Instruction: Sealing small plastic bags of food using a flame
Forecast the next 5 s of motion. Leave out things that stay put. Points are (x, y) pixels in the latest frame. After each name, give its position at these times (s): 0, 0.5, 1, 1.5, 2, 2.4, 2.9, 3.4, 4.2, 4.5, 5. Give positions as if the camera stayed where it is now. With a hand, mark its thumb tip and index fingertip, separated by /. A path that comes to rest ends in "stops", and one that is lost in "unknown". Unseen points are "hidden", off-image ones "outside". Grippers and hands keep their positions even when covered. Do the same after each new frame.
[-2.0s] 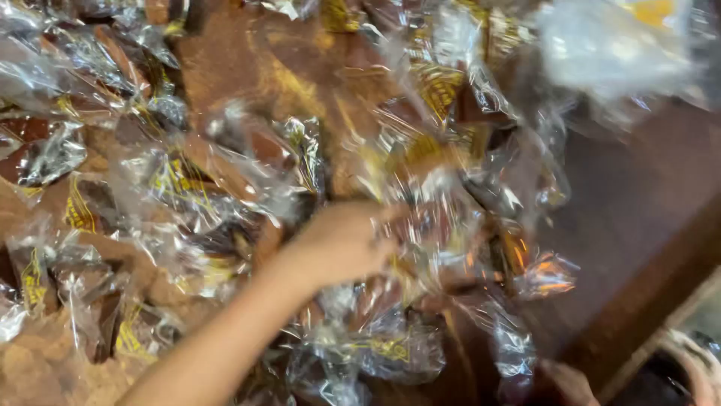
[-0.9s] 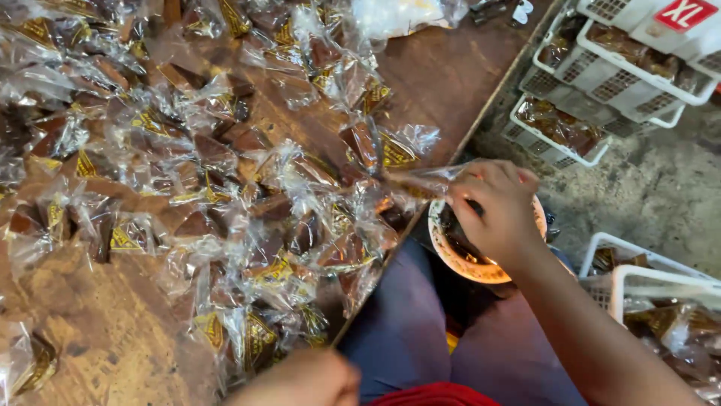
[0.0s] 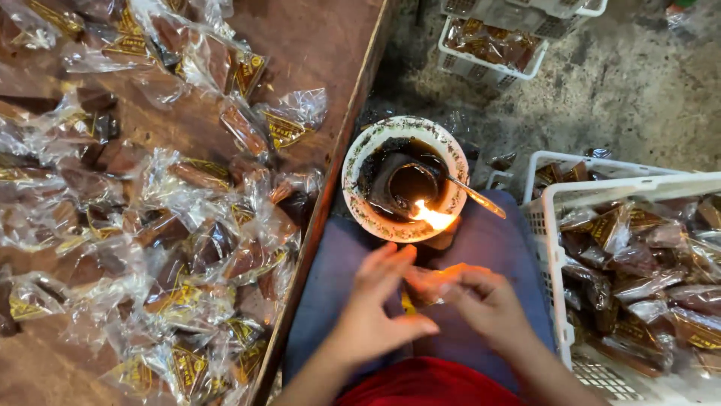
triangular brown food packet: hidden hidden hidden (251, 234) (420, 292) (437, 308) (438, 278) (427, 262) (452, 296) hidden hidden
triangular brown food packet: (295, 196) (295, 196) (295, 196) (295, 196) (295, 196) (295, 196) (295, 196) (295, 196) (295, 196) (312, 187) (427, 285)
left hand: (433, 331)/(413, 255) (422, 297)/(429, 288) (406, 299)/(417, 245) (284, 244)/(279, 231) (425, 315)/(405, 247) (419, 297)/(416, 293) (435, 296)/(441, 263) (402, 265)/(398, 238) (441, 341)/(437, 251) (299, 197)/(290, 181) (373, 251)/(384, 259)
right hand: (447, 291)/(436, 293) (420, 270)/(412, 270) (430, 272)/(426, 263) (522, 270)/(501, 268) (434, 284)/(432, 273) (445, 327)/(443, 249) (470, 259)/(462, 264) (434, 268)/(429, 254) (452, 313)/(439, 273) (606, 264)/(509, 290) (479, 248)/(493, 222)

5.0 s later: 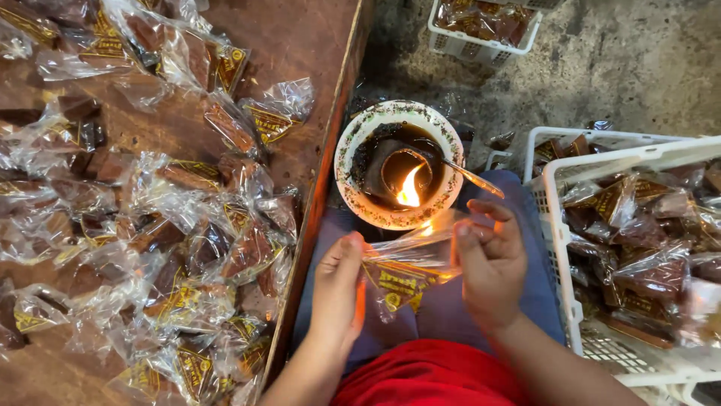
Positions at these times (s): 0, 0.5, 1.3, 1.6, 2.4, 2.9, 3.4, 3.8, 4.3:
triangular brown food packet: (403, 276) (410, 276) (407, 240) (407, 258) hidden hidden hidden hidden hidden
triangular brown food packet: hidden hidden hidden hidden (360, 294) (395, 284) (402, 261) (397, 246) (411, 270)
left hand: (355, 243)/(366, 250) (413, 264)/(396, 216) (426, 261)/(402, 255) (398, 275)/(396, 217) (356, 293)/(344, 262) (376, 269)/(382, 262) (399, 271)/(392, 262) (399, 272)/(376, 273) (400, 305)/(397, 217)
right hand: (462, 233)/(476, 205) (432, 263)/(428, 274) (397, 212)/(409, 227) (401, 247)/(407, 237) (388, 325)/(386, 254) (394, 326)/(419, 220) (442, 262)/(451, 215) (414, 224)/(416, 234) (412, 289)/(410, 259)

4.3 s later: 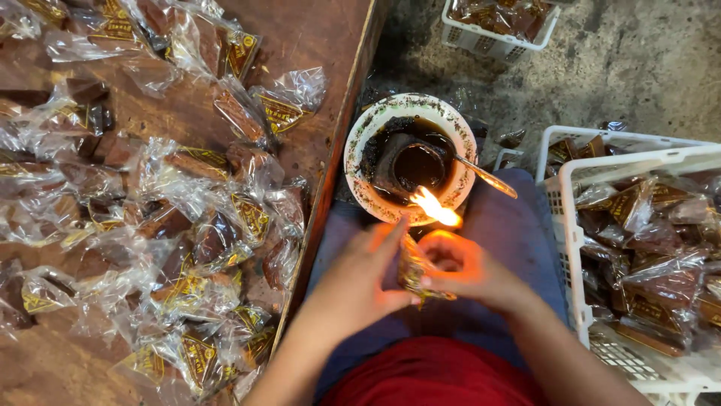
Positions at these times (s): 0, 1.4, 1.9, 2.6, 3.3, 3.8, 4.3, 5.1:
triangular brown food packet: (287, 210) (407, 273) (412, 279) (430, 292) hidden hidden hidden hidden
triangular brown food packet: (255, 167) (255, 167) (255, 167) (255, 167) (342, 253) (435, 302) (426, 259) (406, 260)
left hand: (407, 306)/(406, 217) (408, 305)/(402, 220) (425, 298)/(420, 281) (409, 313)/(427, 242) (339, 259)/(343, 237) (409, 284)/(408, 291) (397, 261)/(396, 225) (346, 233)/(355, 227)
right hand: (419, 290)/(418, 259) (426, 270)/(420, 272) (416, 287)/(411, 270) (427, 272)/(416, 259) (417, 319)/(435, 213) (487, 260)/(478, 248) (478, 239)/(462, 238) (431, 290)/(416, 261)

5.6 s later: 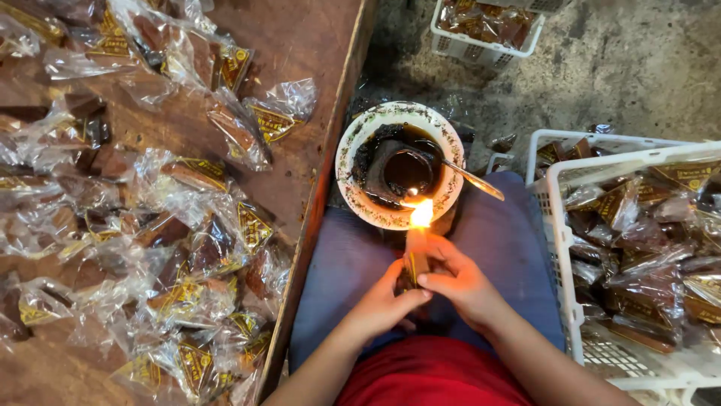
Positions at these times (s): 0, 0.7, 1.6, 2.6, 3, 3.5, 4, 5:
triangular brown food packet: (196, 174) (196, 174) (429, 272) (414, 263) (413, 257) (423, 290) hidden hidden
triangular brown food packet: (252, 226) (252, 226) (252, 226) (252, 226) (252, 226) (252, 226) (319, 213) (398, 294)
left hand: (424, 295)/(422, 267) (173, 175)/(110, 164) (405, 285)/(398, 253) (413, 278)/(409, 264) (419, 277)/(418, 265) (416, 328)/(421, 248) (338, 246)/(326, 208) (381, 259)/(376, 274)
right hand: (426, 281)/(413, 249) (646, 225)/(563, 242) (427, 284)/(422, 262) (481, 240)/(477, 235) (414, 227)/(411, 233) (437, 303)/(420, 280) (493, 259)/(434, 267) (423, 303)/(422, 299)

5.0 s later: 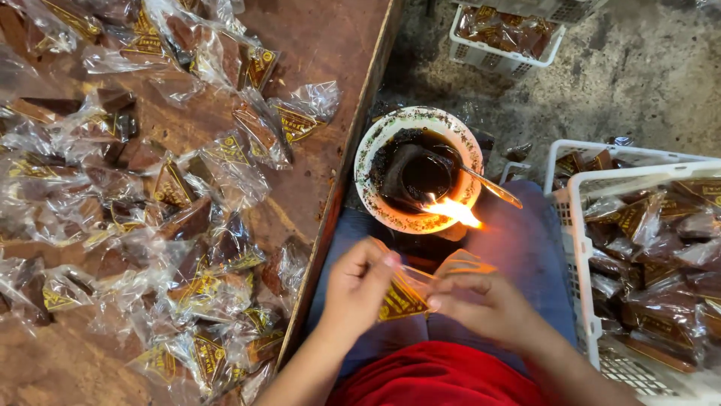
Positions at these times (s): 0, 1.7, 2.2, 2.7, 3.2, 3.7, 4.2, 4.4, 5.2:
triangular brown food packet: (286, 271) (265, 262) (420, 317) (396, 285) (422, 277) (420, 284) (430, 251) (420, 278) hidden
left hand: (392, 260)/(387, 275) (320, 263)/(296, 240) (397, 314)/(401, 291) (357, 258)/(366, 267) (406, 268)/(403, 233) (413, 265)/(427, 262) (432, 291)/(424, 263) (423, 302)/(426, 258) (233, 230)/(215, 197)
right hand: (433, 306)/(432, 302) (632, 227)/(655, 257) (419, 325)/(419, 272) (517, 236)/(532, 227) (457, 254)/(434, 258) (424, 304)/(431, 249) (439, 256)/(433, 235) (433, 276)/(430, 272) (633, 235)/(542, 258)

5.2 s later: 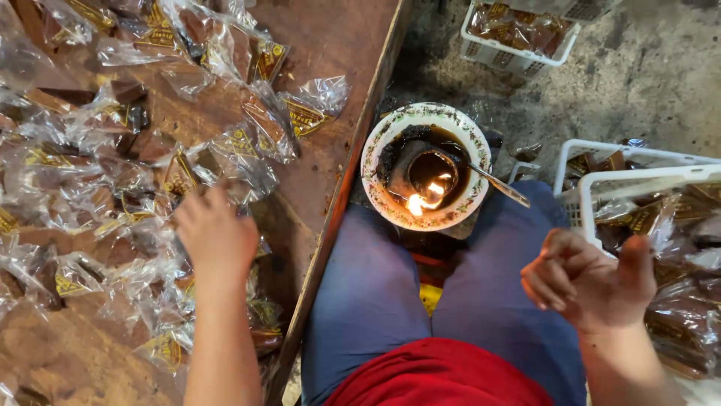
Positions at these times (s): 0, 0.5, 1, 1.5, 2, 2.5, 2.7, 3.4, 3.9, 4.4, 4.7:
triangular brown food packet: (239, 235) (270, 221) (285, 208) (420, 269) (416, 285) (435, 256) (430, 267) hidden hidden hidden hidden
triangular brown food packet: (311, 111) (311, 111) (311, 111) (311, 111) (311, 111) (311, 111) (311, 111) (312, 100) (444, 242) (459, 287) (445, 264)
left hand: (242, 223)/(225, 190) (268, 230)/(245, 203) (295, 187)/(300, 184) (421, 283)/(397, 217) (418, 266)/(430, 263) (442, 275)/(427, 268) (440, 289)/(424, 252) (302, 131)/(292, 86) (425, 277)/(434, 208) (429, 289)/(427, 284) (406, 271)/(426, 253)
right hand: (645, 237)/(550, 258) (568, 251)/(487, 268) (495, 282)/(448, 286) (424, 299)/(419, 286) (423, 303)/(437, 229) (440, 256)/(444, 232) (444, 256)/(440, 253) unknown

